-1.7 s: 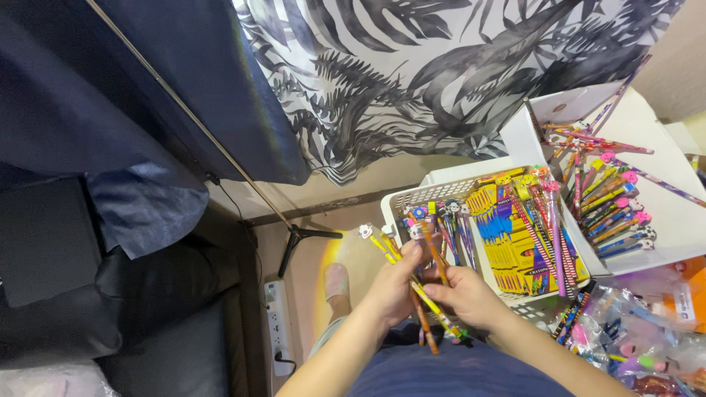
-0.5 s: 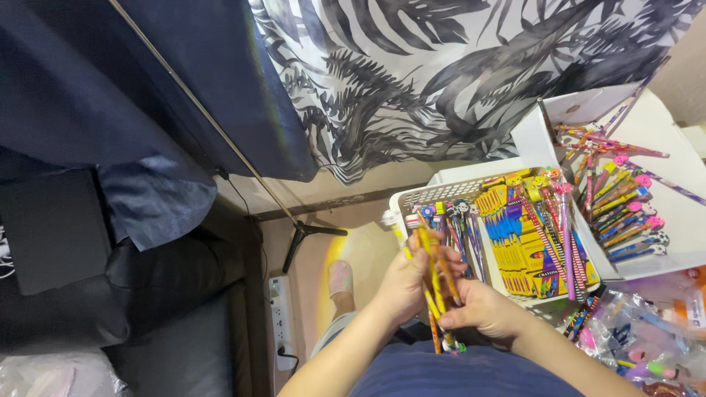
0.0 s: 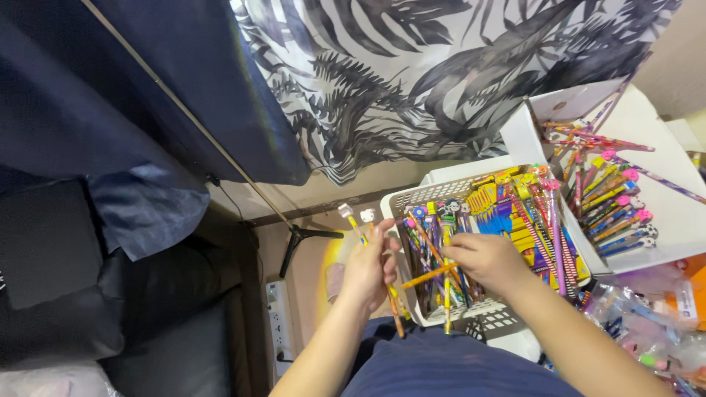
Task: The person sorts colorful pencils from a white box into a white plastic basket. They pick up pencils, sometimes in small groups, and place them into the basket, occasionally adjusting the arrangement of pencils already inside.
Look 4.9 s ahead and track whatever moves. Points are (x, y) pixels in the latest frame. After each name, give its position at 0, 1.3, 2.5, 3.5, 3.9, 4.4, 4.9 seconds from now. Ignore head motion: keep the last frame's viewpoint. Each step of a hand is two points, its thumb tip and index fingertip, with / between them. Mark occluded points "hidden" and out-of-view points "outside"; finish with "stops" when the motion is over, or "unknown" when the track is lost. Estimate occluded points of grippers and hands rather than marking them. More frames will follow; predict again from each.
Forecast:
small bunch of yellow and orange pencils: (403, 273) (430, 252) (421, 246) (412, 244) stops
large bunch of colorful pencils with eraser toppers: (620, 228) (620, 228) (616, 227) (628, 210) outside (532, 249) (521, 259)
left hand: (376, 235)/(392, 227) (439, 240)/(416, 219) (442, 289)/(448, 237) (441, 304)/(471, 280) (470, 300)/(474, 283) (481, 236)/(490, 228) (465, 259)/(429, 236)
right hand: (454, 260)/(448, 257) (563, 264)/(563, 261) (626, 213)/(670, 225) (625, 211)/(632, 213) (697, 198)/outside (511, 258)/(533, 201) (499, 267)/(517, 230)

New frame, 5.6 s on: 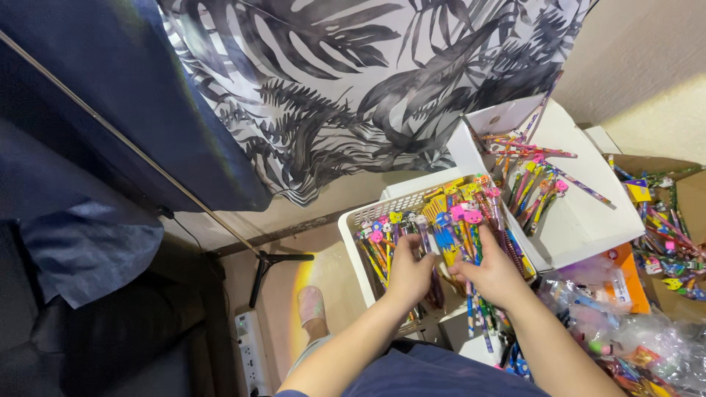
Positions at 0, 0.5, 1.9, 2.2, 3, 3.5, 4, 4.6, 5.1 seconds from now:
large bunch of colorful pencils with eraser toppers: (472, 262) (473, 270) (501, 259) (491, 259) (462, 243) (459, 245) (454, 252) (474, 243) (441, 252)
orange pencil without a topper: hidden hidden hidden hidden hidden (457, 260) (426, 261) (420, 264) (378, 260)
left hand: (434, 260)/(421, 244) (451, 255)/(456, 255) (424, 263)/(394, 235) (409, 256)/(384, 234) (438, 327)/(439, 298) (444, 306)/(442, 279) (434, 276)/(439, 274) (427, 273)/(429, 272) (384, 270)/(392, 259)
right hand: (460, 274)/(476, 228) (457, 263)/(461, 249) (484, 259)/(489, 261) (474, 257)/(480, 257) (445, 239)/(449, 242) (454, 240)/(441, 238) (441, 244)/(438, 236) (468, 223)/(465, 222) (432, 234)/(428, 231)

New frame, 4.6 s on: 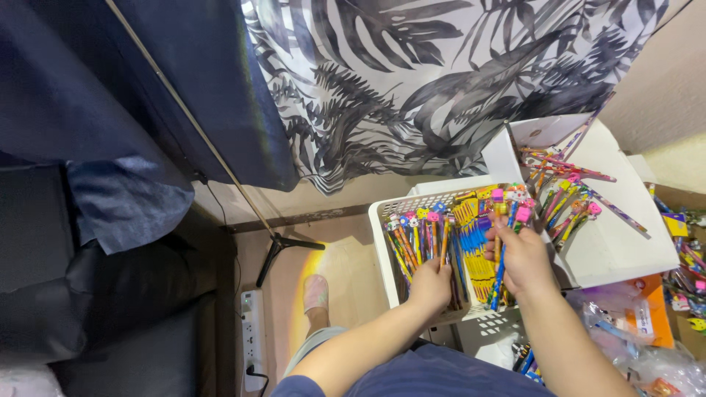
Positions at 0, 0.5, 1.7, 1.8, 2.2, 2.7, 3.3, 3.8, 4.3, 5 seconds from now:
large bunch of colorful pencils with eraser toppers: (502, 248) (468, 252) (428, 244) stops
orange pencil without a topper: (442, 262) (403, 252) (355, 243) (352, 246) (354, 243) (329, 253) (360, 245) (455, 226) (445, 236) (478, 243)
bunch of mixed pencils with pink, blue and yellow toppers: (566, 210) (566, 210) (566, 210) (566, 210) (566, 210) (560, 204) (622, 230) (532, 257) (467, 251) (481, 276)
blue and white striped pencil: hidden hidden hidden hidden hidden hidden (607, 209) (510, 241) hidden hidden
left hand: (449, 272)/(450, 272) (408, 262)/(416, 253) (362, 251)/(364, 239) (358, 252)/(359, 241) (359, 248)/(362, 238) (337, 260)/(339, 248) (371, 252)/(372, 265) (500, 268)/(476, 238) (481, 269)/(461, 243) (492, 294)/(493, 265)
right hand: (498, 227)/(493, 226) (460, 233)/(456, 231) (430, 230)/(436, 218) (488, 225)/(500, 225) (525, 240)/(534, 239) (550, 207)/(577, 221) (613, 230)/(615, 219) (518, 277)/(516, 253) (461, 284)/(466, 252) (470, 208)/(445, 233)

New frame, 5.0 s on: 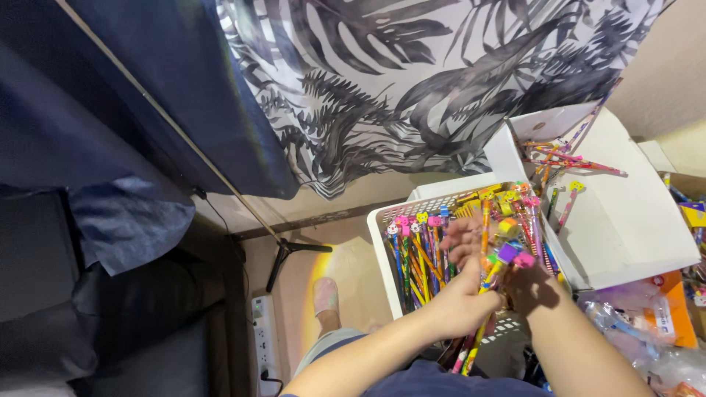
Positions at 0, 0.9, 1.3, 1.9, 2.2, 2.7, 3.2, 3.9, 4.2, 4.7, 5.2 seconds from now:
orange pencil without a topper: (484, 251) (370, 262) (373, 264) (380, 257) (380, 252) (373, 248) (375, 253) (409, 250) (413, 254) hidden hidden
bunch of mixed pencils with pink, blue and yellow toppers: (489, 287) (396, 282) (400, 285) (402, 277) (400, 274) (395, 271) (376, 276) (404, 285) (400, 278) (358, 267) (376, 281)
blue and white striped pencil: hidden (389, 290) (392, 296) hidden hidden hidden (378, 281) (402, 296) (402, 290) (364, 282) (374, 284)
left hand: (501, 306)/(502, 274) (408, 267)/(403, 256) (411, 271)/(405, 264) (408, 262)/(400, 256) (415, 259)/(410, 247) (409, 257)/(401, 243) (390, 263)/(389, 258) (418, 269)/(421, 254) (413, 260)/(414, 242) (374, 253)/(378, 243) (377, 255)/(389, 250)
right hand: (475, 213)/(450, 239) (416, 286)/(414, 275) (426, 273)/(426, 268) (425, 280)/(422, 259) (469, 224)/(466, 226) (416, 278)/(410, 268) (468, 276)/(474, 267) (436, 289)/(435, 283) (421, 297)/(419, 290) (470, 277)/(451, 267) (463, 259)/(454, 252)

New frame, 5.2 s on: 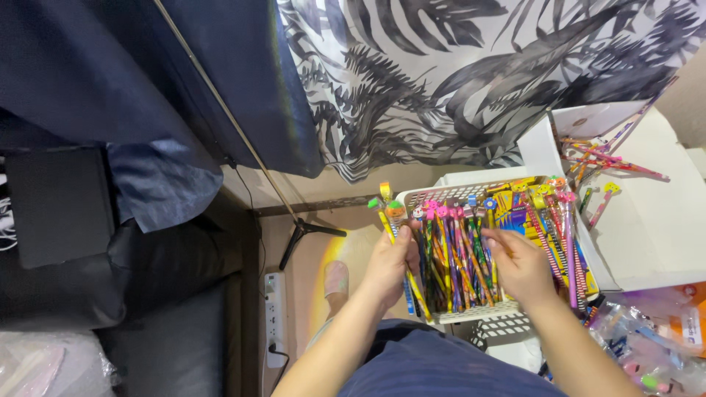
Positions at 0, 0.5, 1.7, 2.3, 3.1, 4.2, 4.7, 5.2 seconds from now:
orange pencil without a topper: hidden hidden (534, 246) hidden hidden (440, 234) (407, 250) (344, 264)
bunch of mixed pencils with pink, blue and yellow toppers: (404, 259) (439, 255) (521, 258) hidden hidden hidden hidden hidden
blue and white striped pencil: (400, 262) (429, 254) (524, 262) (546, 252) (565, 261) stops
orange patterned pencil: hidden hidden hidden (634, 228) (622, 239) stops
small bunch of pencils with yellow toppers: (593, 203) (593, 203) (593, 203) (593, 203) (622, 188) (497, 259) (509, 242) (444, 261)
left hand: (406, 234)/(417, 231) (428, 240)/(448, 229) (541, 260)/(540, 255) (568, 261)/(516, 221) (560, 281)/(551, 241) (456, 231)/(461, 229) (421, 247)/(420, 222) (353, 249)/(352, 235)
right hand: (491, 247)/(483, 239) (455, 285)/(446, 296) (525, 289)/(513, 271) (611, 206)/(631, 232) (626, 221)/(631, 213) (482, 260)/(495, 271) (490, 249)/(491, 259) (441, 275)/(451, 287)

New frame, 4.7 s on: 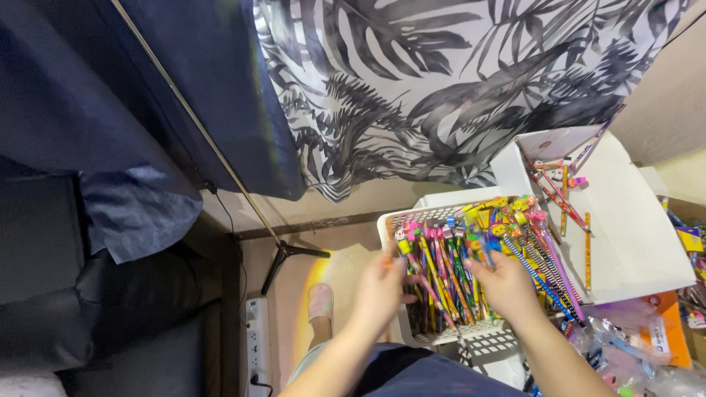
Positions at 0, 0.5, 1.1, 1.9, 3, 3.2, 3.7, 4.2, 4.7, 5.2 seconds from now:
orange pencil without a topper: (388, 270) (326, 287) (334, 284) (346, 261) (298, 269) (301, 273) (316, 271) (305, 285) (342, 279) (445, 258)
small bunch of pencils with yellow toppers: (485, 259) (425, 280) (478, 265) (454, 270) (451, 272) (451, 272) (451, 272) (451, 272) (451, 272) hidden
small bunch of red and orange pencils: (557, 197) (557, 197) (557, 197) (557, 197) (538, 201) (545, 201) (547, 202) (556, 204) (655, 239) (481, 286)
left hand: (402, 267)/(400, 242) (335, 271)/(334, 257) (344, 268)/(344, 254) (368, 252)/(362, 242) (315, 276)/(320, 253) (321, 272)/(321, 254) (333, 261)/(330, 247) (317, 267)/(314, 252) (359, 262)/(357, 248) (461, 252)/(473, 248)
right hand: (468, 266)/(470, 276) (423, 294)/(433, 306) (472, 260)/(460, 251) (444, 271)/(444, 288) (544, 157)/(535, 178) (577, 191)/(583, 179) (540, 210)/(548, 188) (559, 221)/(558, 221) (614, 246)/(644, 222) (472, 301)/(467, 263)

